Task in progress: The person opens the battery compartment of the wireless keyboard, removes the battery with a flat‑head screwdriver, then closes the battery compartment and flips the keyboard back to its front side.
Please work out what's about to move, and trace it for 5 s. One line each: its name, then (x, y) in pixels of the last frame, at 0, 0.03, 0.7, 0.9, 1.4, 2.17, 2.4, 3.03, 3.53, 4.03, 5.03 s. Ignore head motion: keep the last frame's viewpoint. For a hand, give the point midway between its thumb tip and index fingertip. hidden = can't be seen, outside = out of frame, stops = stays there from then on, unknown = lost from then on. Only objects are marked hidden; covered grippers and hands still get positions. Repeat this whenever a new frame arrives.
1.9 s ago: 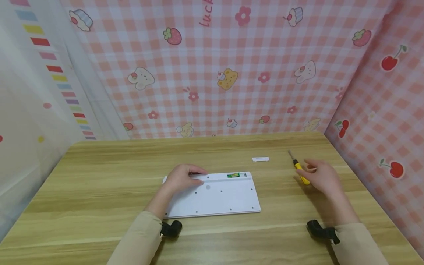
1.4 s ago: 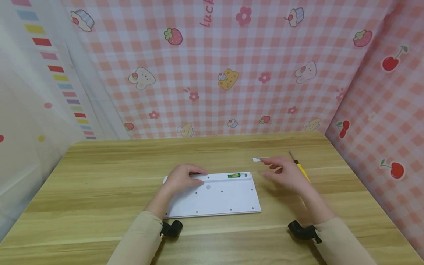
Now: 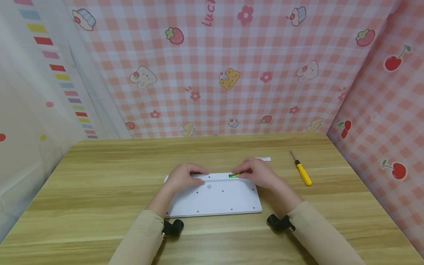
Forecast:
green battery: (235, 175) (234, 175) (233, 159) (228, 154) (226, 156) stops
right hand: (234, 172) (234, 172) (233, 156) (228, 152) (225, 154) (226, 154) (226, 154) (232, 151) (252, 152) (258, 156) (257, 158)

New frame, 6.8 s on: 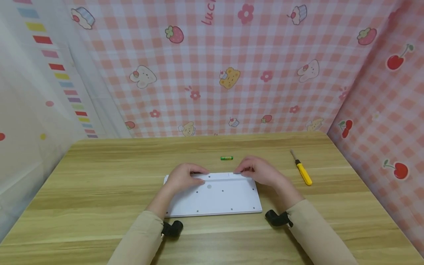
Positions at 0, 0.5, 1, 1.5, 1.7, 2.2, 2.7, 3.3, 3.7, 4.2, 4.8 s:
white wireless keyboard: (211, 194) (211, 194) (211, 194) (211, 194) (211, 194) (211, 194) (211, 194) (212, 190) (220, 179) (225, 168) (235, 157)
left hand: (206, 176) (206, 176) (206, 176) (222, 178) (235, 183) (253, 193) (255, 195) (258, 185) (260, 168) (247, 143) (226, 132)
right hand: (236, 172) (236, 175) (237, 175) (245, 173) (250, 173) (265, 172) (266, 171) (268, 159) (258, 159) (249, 163) (247, 168)

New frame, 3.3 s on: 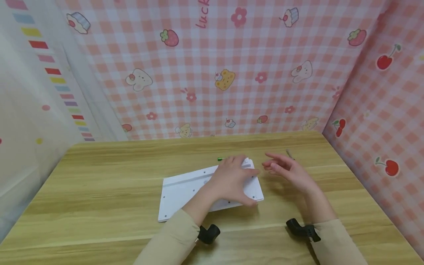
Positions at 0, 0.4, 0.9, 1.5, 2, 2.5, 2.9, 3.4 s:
white wireless keyboard: (209, 190) (217, 179) (221, 167) (230, 157) (230, 154) (227, 154) (225, 160) (214, 174)
left hand: (255, 184) (256, 167) (242, 143) (221, 133) (199, 138) (187, 148) (182, 158) (174, 172)
right hand: (264, 158) (254, 159) (245, 163) (244, 168) (256, 160) (265, 152) (265, 153) (254, 164)

